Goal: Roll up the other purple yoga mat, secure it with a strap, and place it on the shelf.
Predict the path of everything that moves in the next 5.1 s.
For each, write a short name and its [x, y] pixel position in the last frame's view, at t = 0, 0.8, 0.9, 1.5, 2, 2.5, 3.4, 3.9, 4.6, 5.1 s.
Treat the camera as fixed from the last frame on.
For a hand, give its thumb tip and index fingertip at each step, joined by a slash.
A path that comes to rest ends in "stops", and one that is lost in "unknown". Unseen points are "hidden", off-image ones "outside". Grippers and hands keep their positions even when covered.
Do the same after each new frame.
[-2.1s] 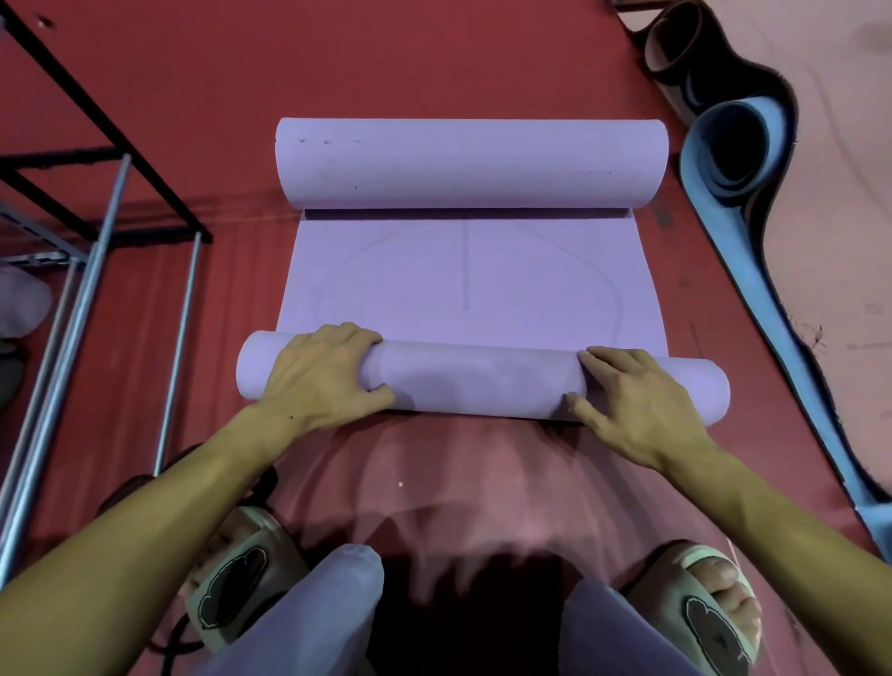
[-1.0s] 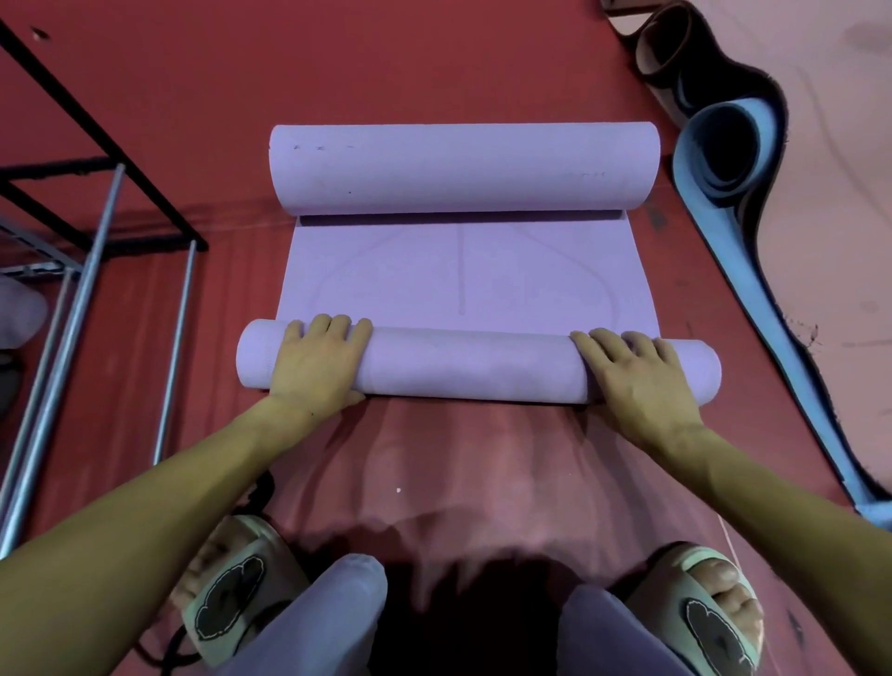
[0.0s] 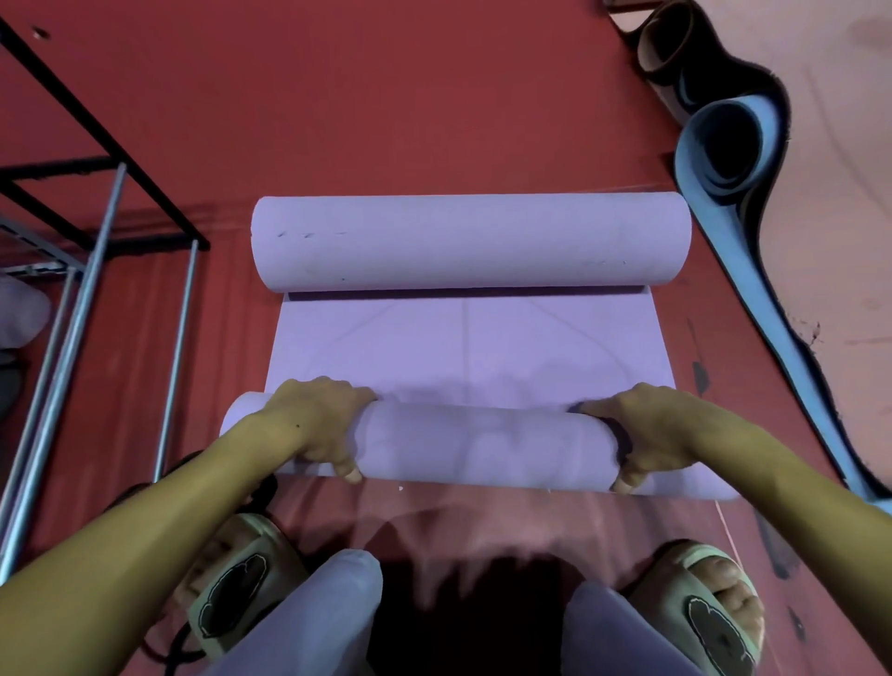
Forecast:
purple yoga mat: [474, 365] [475, 347] [474, 345] [474, 335] [476, 326] [474, 320] [470, 398] [469, 395] [467, 360] [469, 353]
left hand: [362, 481]/[384, 404] [361, 420]/[389, 361] [363, 408]/[389, 359] [366, 367]/[377, 349] [404, 401]/[380, 350] [383, 412]/[378, 324] [361, 476]/[385, 413] [363, 468]/[391, 383] [377, 360]/[386, 339] [405, 395]/[386, 337]
right hand: [623, 494]/[569, 419] [613, 438]/[600, 389] [611, 427]/[604, 382] [615, 373]/[602, 368] [579, 390]/[597, 364] [577, 406]/[616, 341] [601, 490]/[585, 418] [608, 480]/[577, 400] [602, 380]/[593, 363] [577, 388]/[596, 356]

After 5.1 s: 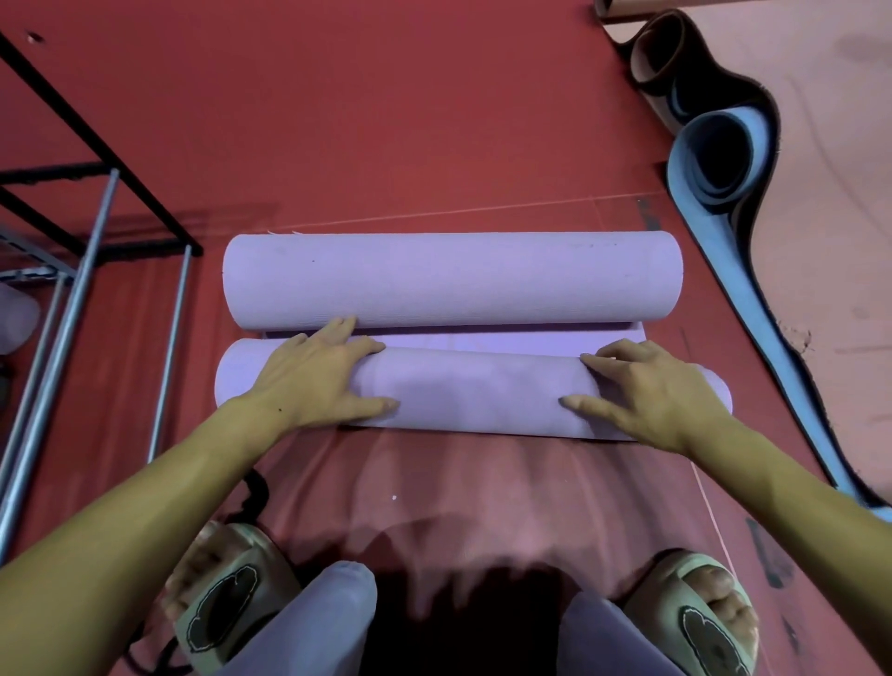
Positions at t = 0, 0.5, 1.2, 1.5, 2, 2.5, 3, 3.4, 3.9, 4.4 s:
purple yoga mat: [463, 361] [462, 353] [453, 383] [455, 374] [455, 384] [457, 371] [460, 361] [458, 354] [456, 345] [455, 338]
left hand: [398, 404]/[380, 345] [377, 428]/[379, 334] [364, 473]/[378, 378] [367, 470]/[384, 369] [367, 450]/[378, 365] [370, 408]/[368, 353] [370, 364]/[372, 330] [390, 379]/[377, 315] [389, 410]/[356, 309] [361, 405]/[366, 307]
right hand: [571, 397]/[590, 364] [567, 442]/[591, 367] [582, 483]/[564, 392] [576, 482]/[549, 379] [580, 467]/[565, 387] [581, 423]/[587, 374] [571, 384]/[575, 356] [574, 364]/[572, 350] [543, 406]/[575, 339] [561, 421]/[572, 330]

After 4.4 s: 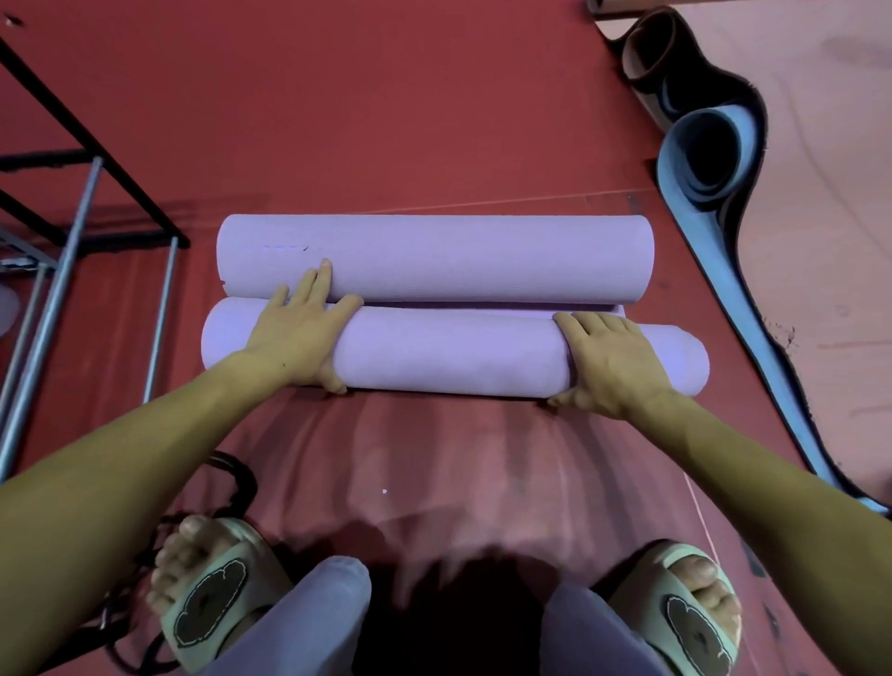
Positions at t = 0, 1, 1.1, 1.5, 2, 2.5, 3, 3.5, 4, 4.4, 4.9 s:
purple yoga mat: [446, 332] [448, 393] [447, 390] [451, 386] [449, 373] [446, 363] [446, 353] [448, 341] [448, 335] [450, 366] [450, 408]
left hand: [350, 398]/[356, 300] [342, 445]/[353, 338] [344, 439]/[353, 331] [340, 431]/[353, 329] [365, 442]/[362, 363] [377, 430]/[369, 331] [379, 408]/[362, 319] [374, 379]/[353, 306] [364, 399]/[353, 300] [354, 429]/[349, 359] [344, 463]/[364, 377]
right hand: [550, 414]/[562, 325] [568, 459]/[548, 356] [566, 453]/[550, 350] [568, 442]/[553, 339] [566, 403]/[562, 324] [562, 367]/[553, 342] [552, 425]/[560, 331] [547, 389]/[554, 322] [529, 404]/[552, 318] [552, 433]/[547, 357] [564, 470]/[534, 387]

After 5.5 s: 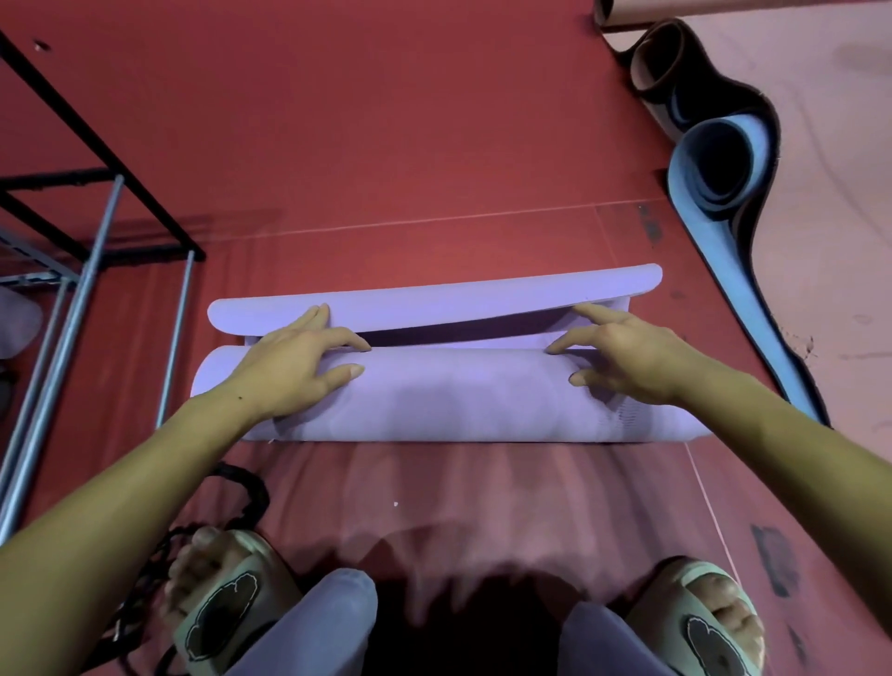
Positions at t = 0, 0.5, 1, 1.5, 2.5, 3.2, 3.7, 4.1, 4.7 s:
purple yoga mat: [453, 383] [458, 371] [461, 366] [467, 424] [470, 385] [474, 357] [475, 417] [473, 416] [475, 387]
left hand: [367, 368]/[371, 350] [392, 422]/[368, 325] [384, 425]/[372, 319] [372, 476]/[383, 373] [380, 359]/[393, 324] [382, 417]/[387, 312] [375, 453]/[397, 372] [383, 455]/[407, 352] [377, 418]/[363, 438]
right hand: [572, 378]/[551, 345] [582, 361]/[548, 333] [553, 436]/[555, 334] [568, 493]/[550, 403] [579, 378]/[551, 355] [544, 430]/[557, 331] [559, 473]/[548, 379] [563, 470]/[533, 378] [432, 437]/[436, 333]

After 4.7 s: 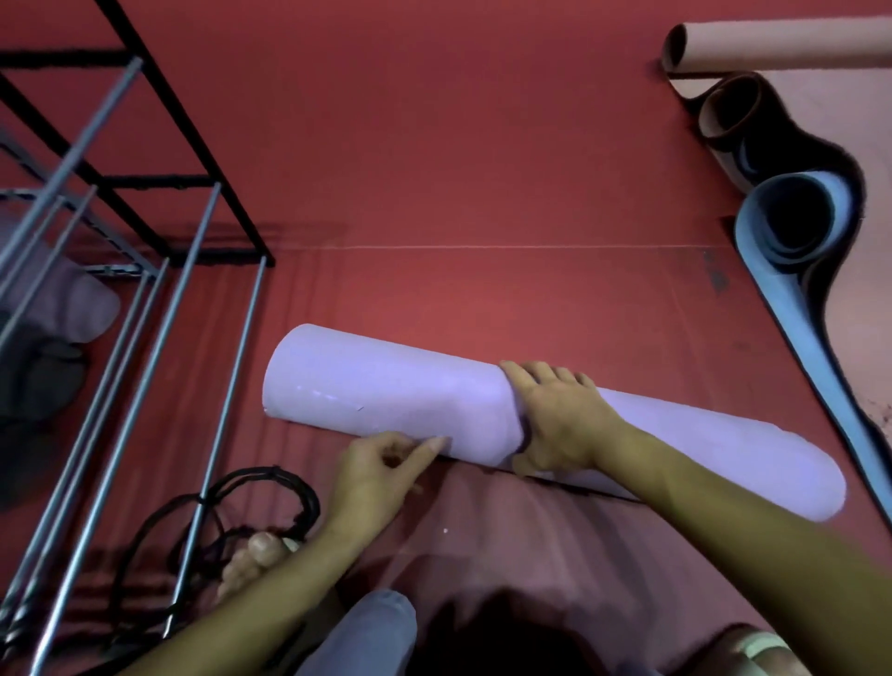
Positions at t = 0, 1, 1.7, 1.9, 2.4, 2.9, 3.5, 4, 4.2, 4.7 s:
purple yoga mat: [546, 422] hidden hidden hidden hidden hidden [879, 180] [677, 358] [635, 356] [511, 408]

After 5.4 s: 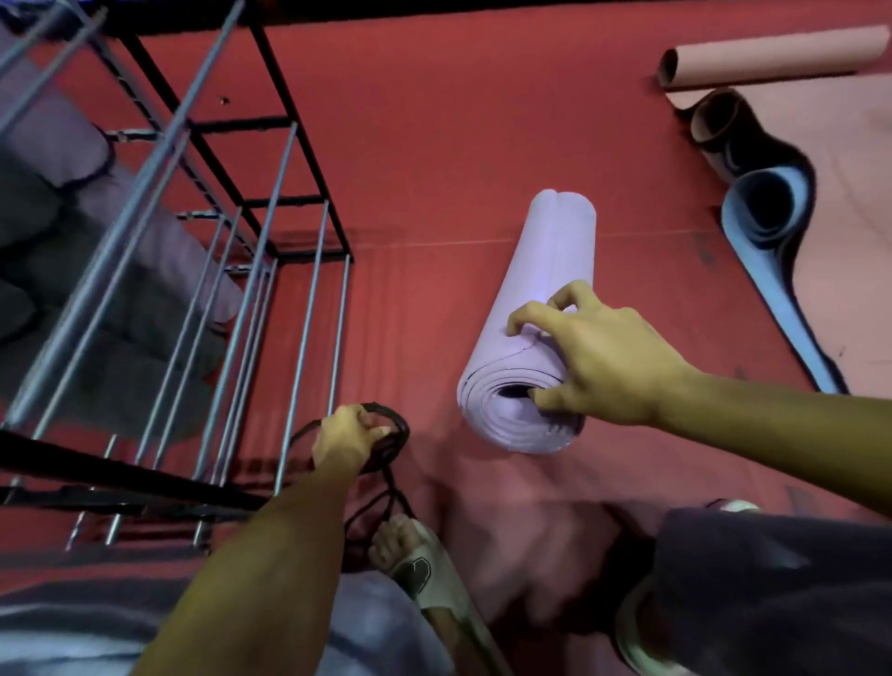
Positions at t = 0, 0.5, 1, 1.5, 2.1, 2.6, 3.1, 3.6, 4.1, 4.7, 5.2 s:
purple yoga mat: [541, 314] [527, 321] [530, 318] [559, 320] [688, 275] [725, 216] [711, 192] [703, 186] [676, 148] stops
black elastic strap: hidden hidden [348, 433] [479, 329] outside outside outside [778, 56] [709, 105] [642, 185] [624, 199]
left hand: [390, 432]/[369, 434] [359, 440]/[346, 432] [375, 419]/[363, 403] [473, 293]/[463, 272] [799, 43]/outside [819, 143]/outside [712, 114]/outside [689, 65]/outside [589, 125]/[631, 28] [567, 165]/[586, 123] [558, 125]/[569, 127]
right hand: [539, 404]/[514, 331] [536, 416]/[508, 344] [533, 415]/[509, 346] [564, 396]/[532, 324] [799, 215]/[799, 72] [847, 48]/[885, 67] outside [878, 59]/outside [824, 81]/[876, 93] [715, 148]/[734, 171] [699, 159]/[697, 178]

